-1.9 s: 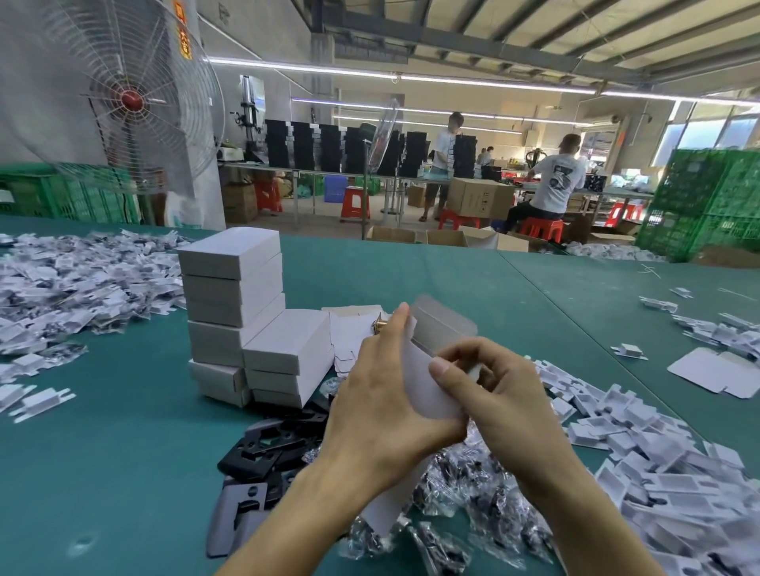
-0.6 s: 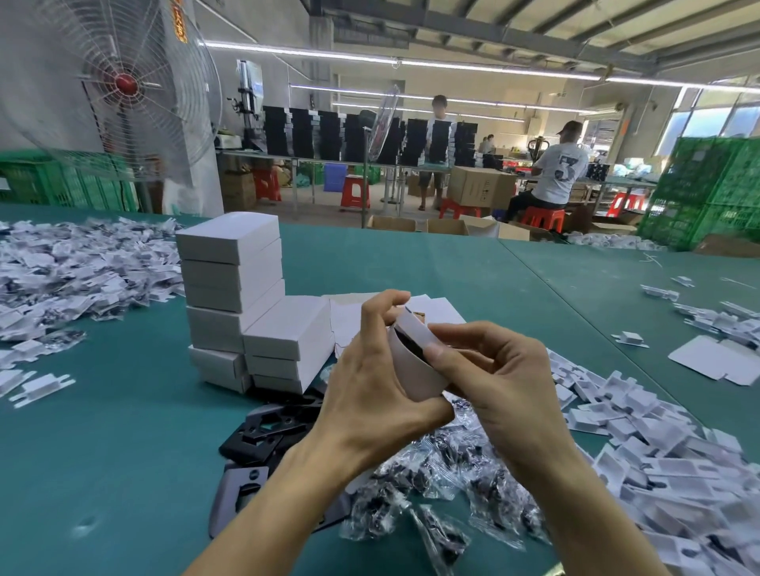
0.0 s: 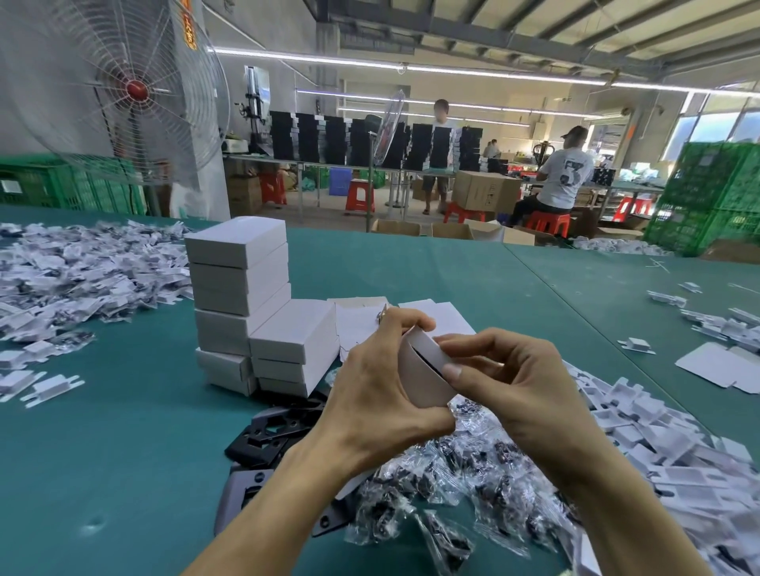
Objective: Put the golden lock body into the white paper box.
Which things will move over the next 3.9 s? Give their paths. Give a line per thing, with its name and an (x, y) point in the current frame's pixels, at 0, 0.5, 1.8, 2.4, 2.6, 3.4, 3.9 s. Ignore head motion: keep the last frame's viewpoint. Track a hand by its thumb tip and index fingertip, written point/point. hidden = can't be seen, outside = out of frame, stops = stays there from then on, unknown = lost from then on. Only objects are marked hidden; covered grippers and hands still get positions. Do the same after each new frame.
white paper box: (424, 371) (405, 369) (426, 358) (416, 364) (416, 365) (414, 353) (416, 357)
left hand: (451, 410)/(434, 326) (446, 382)/(410, 306) (448, 387)/(433, 297) (440, 384)/(427, 327) (446, 383)/(426, 328) (448, 377)/(417, 305) (455, 387)/(420, 303)
right hand: (443, 369)/(439, 353) (436, 369)/(425, 337) (442, 341)/(437, 331) (422, 360)/(421, 331) (424, 366)/(420, 329) (438, 353)/(438, 328) (430, 354)/(426, 328)

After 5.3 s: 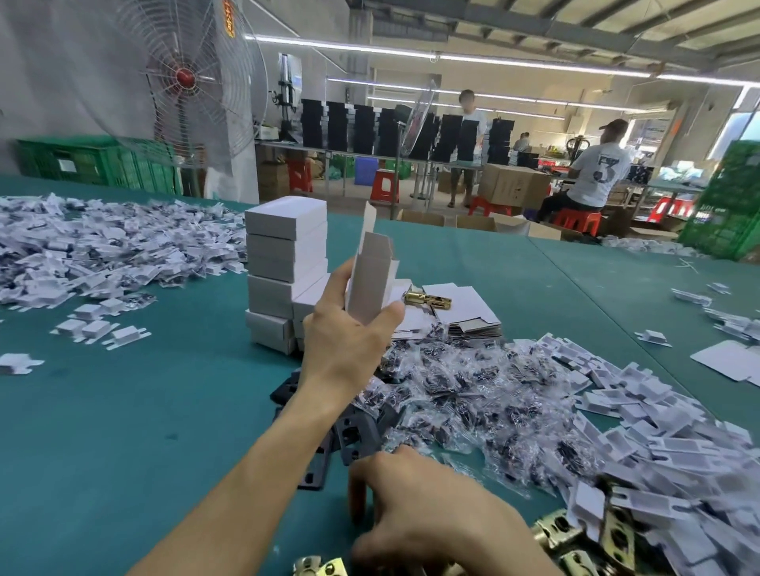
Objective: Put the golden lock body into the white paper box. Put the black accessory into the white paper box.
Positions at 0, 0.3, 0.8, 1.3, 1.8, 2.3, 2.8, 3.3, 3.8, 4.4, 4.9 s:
white paper box: (370, 279) (367, 279) (400, 304) (399, 315) (409, 332) (415, 339) (414, 335) (406, 326) (411, 326) (425, 323) (433, 338)
golden lock body: hidden (390, 497) (481, 367) (442, 409) (429, 407) (494, 298) (452, 288) (414, 279) (398, 284) hidden hidden
white plastic insert: hidden hidden hidden hidden hidden hidden hidden hidden hidden (558, 295) (470, 293)
left hand: (402, 303)/(371, 259) (400, 301)/(363, 261) (446, 333)/(393, 290) (425, 349)/(410, 316) (414, 370)/(420, 345) (420, 386)/(428, 337) (428, 381)/(436, 339) (433, 349)/(421, 317) (436, 346)/(424, 315) (451, 359)/(443, 341) (458, 358)/(448, 336)
right hand: (355, 542)/(356, 504) (380, 462)/(382, 458) (488, 339)/(486, 337) (445, 395)/(471, 408) (423, 389)/(462, 388) (487, 298)/(534, 246) (438, 304)/(430, 298) (587, 390)/(557, 383) (584, 421)/(579, 437) (555, 300)/(567, 274) (472, 295)/(475, 295)

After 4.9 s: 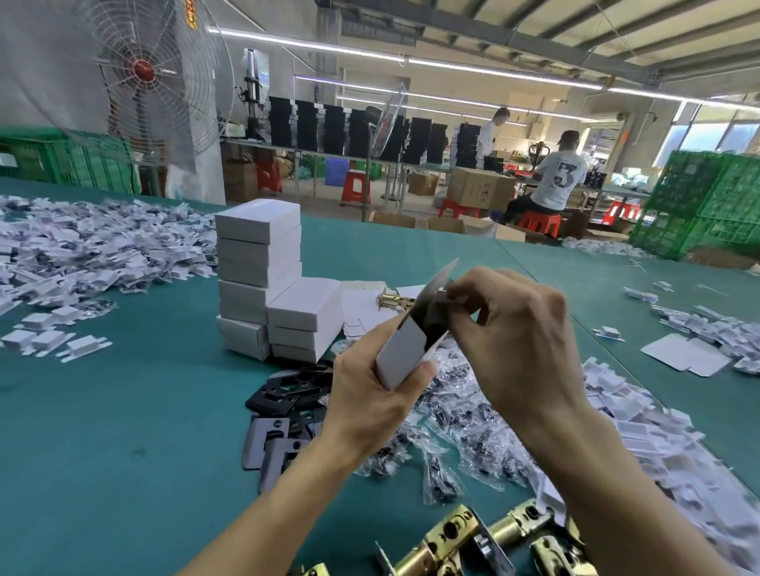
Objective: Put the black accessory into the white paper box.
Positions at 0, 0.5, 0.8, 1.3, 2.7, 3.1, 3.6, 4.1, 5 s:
white paper box: (410, 341) (416, 352) (418, 352) (330, 280) (390, 324) (391, 329) (381, 315) (379, 323) (404, 354)
black strike plate: hidden hidden hidden hidden (421, 275) (405, 308) hidden hidden hidden
left hand: (434, 360)/(424, 339) (429, 370)/(417, 326) (425, 370)/(417, 319) (355, 301)/(333, 298) (403, 363)/(400, 337) (410, 365)/(407, 330) (400, 345)/(387, 328) (402, 361)/(385, 340) (423, 387)/(419, 357)
right hand: (446, 299)/(449, 298) (449, 318)/(438, 321) (444, 314)/(447, 331) (390, 416)/(390, 409) (432, 278)/(435, 274) (416, 299)/(391, 301) (415, 386)/(429, 389) (466, 332)/(446, 318) (435, 321)/(412, 341)

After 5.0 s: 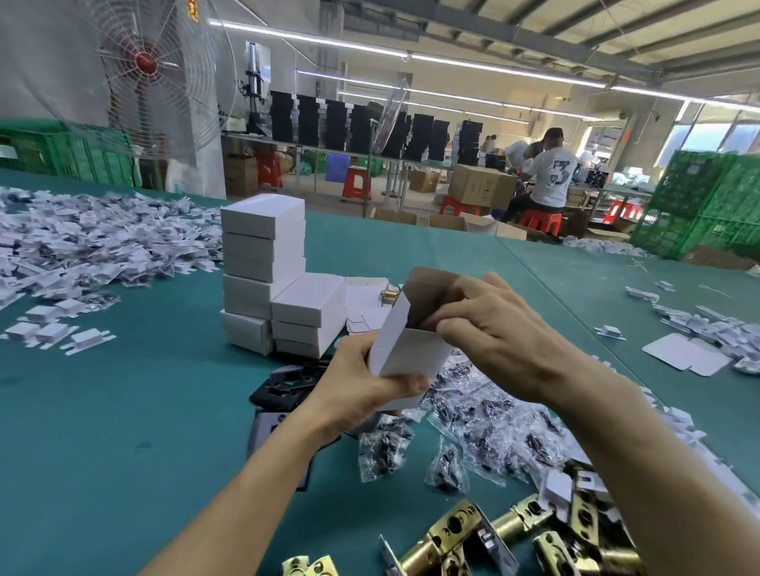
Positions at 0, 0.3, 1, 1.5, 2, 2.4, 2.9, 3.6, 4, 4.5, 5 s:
white paper box: (410, 350) (416, 351) (429, 401) (421, 404) (422, 403) (425, 404) (422, 406) (446, 346) (406, 327) (317, 281) (320, 280)
left hand: (428, 383)/(424, 353) (436, 381)/(430, 355) (444, 383)/(427, 339) (436, 372)/(423, 355) (441, 373)/(428, 349) (438, 356)/(411, 357) (416, 355)/(430, 351) (436, 356)/(409, 314) (436, 351)/(384, 300) (337, 291)/(298, 278) (339, 296)/(329, 266)
right hand: (442, 318)/(418, 337) (459, 330)/(462, 300) (459, 381)/(440, 363) (453, 378)/(438, 350) (457, 375)/(453, 354) (453, 372)/(454, 355) (453, 380)/(444, 358) (493, 342)/(493, 326) (459, 353)/(459, 333) (440, 369)/(431, 358) (436, 382)/(428, 377)

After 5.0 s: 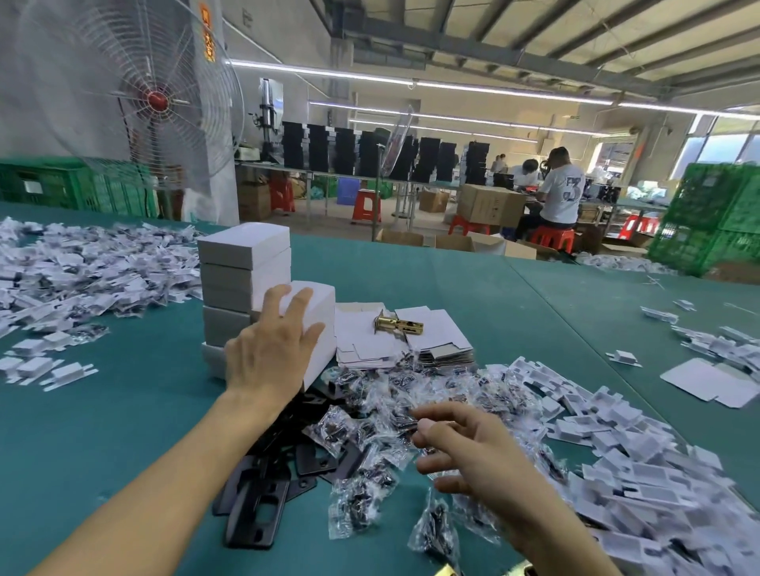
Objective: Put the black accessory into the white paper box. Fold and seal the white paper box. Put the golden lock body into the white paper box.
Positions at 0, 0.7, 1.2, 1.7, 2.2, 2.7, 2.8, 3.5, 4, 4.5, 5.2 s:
left hand: (321, 326)/(311, 295) (384, 349)/(373, 350) (391, 354)/(369, 347) (393, 352)/(374, 340) (393, 354)/(380, 327) (395, 354)/(390, 321) (394, 352)/(389, 318) (392, 348)/(391, 314) (397, 332)/(394, 305) (389, 327)/(379, 322) (392, 327)/(386, 321)
right hand: (417, 422)/(410, 417) (448, 340)/(438, 348) (408, 338)/(410, 321) (417, 335)/(420, 332) (408, 334)/(409, 328) (408, 339)/(431, 347) (411, 336)/(434, 351) (446, 334)/(442, 338) (424, 339)/(427, 340) (437, 340)/(437, 333) (444, 340)/(444, 335)

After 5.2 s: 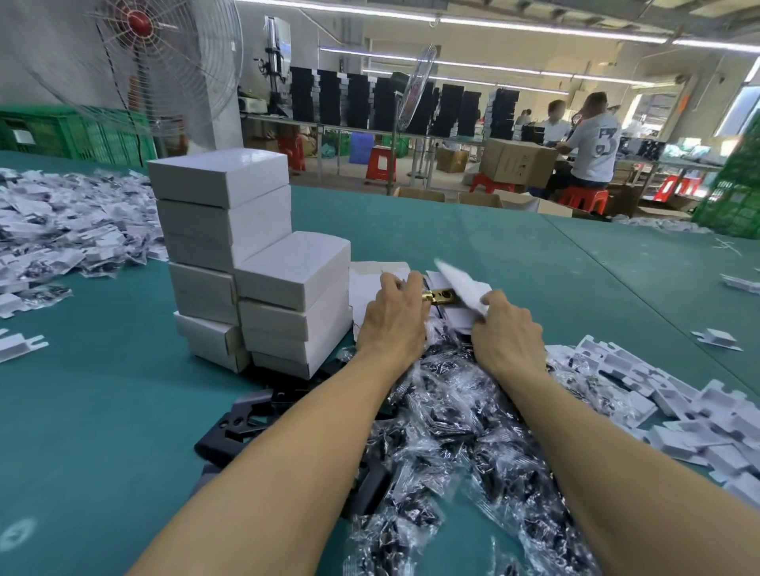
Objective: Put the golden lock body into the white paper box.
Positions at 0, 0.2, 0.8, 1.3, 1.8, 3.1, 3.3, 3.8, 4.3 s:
white paper box blank: (464, 286) (462, 288) (467, 273) (480, 251) (452, 300) (478, 327) (491, 336) (492, 335) (505, 343)
left hand: (423, 295)/(415, 287) (425, 297)/(420, 290) (423, 274)/(442, 269) (365, 288)/(394, 286) (497, 367)/(426, 242) (502, 394)/(477, 289) (508, 401)/(490, 283) (522, 405)/(502, 261) (531, 419)/(513, 260)
right hand: (490, 313)/(488, 306) (485, 315)/(482, 306) (501, 316)/(485, 287) (514, 279)/(504, 269) (509, 329)/(464, 314) (521, 337)/(506, 381) (544, 307)/(535, 292) (526, 308)/(526, 282) (548, 306)/(536, 293)

